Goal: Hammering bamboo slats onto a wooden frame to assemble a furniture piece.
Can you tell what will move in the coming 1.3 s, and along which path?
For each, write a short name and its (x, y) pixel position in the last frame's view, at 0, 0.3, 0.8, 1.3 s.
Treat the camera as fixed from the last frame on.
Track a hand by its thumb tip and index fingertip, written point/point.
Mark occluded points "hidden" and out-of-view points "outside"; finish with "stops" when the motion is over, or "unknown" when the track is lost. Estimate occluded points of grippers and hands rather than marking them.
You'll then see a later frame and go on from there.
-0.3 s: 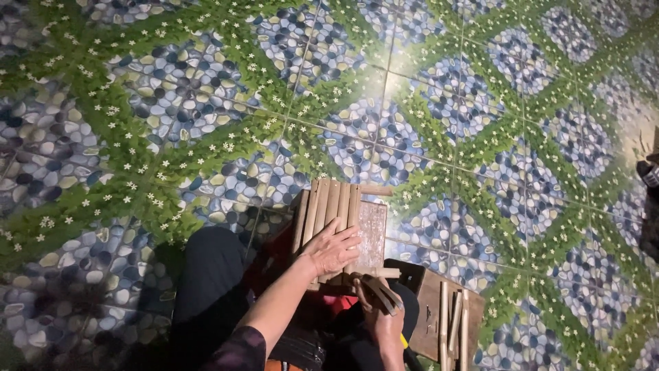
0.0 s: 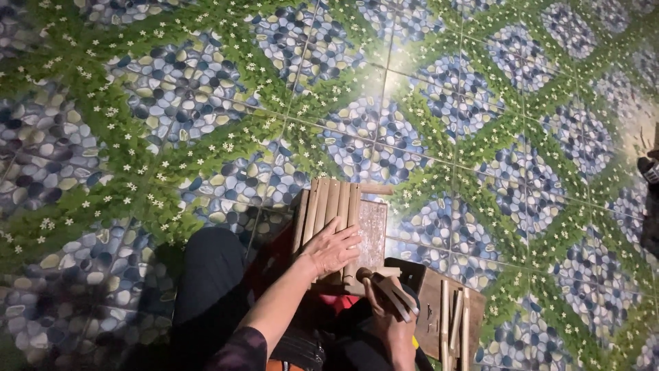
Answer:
claw hammer with yellow and black handle: (392, 295) (378, 294) (390, 294) (380, 293)
right hand: (367, 282)/(377, 291) (354, 282)/(364, 278) (367, 281)/(371, 288) (356, 282)/(364, 283)

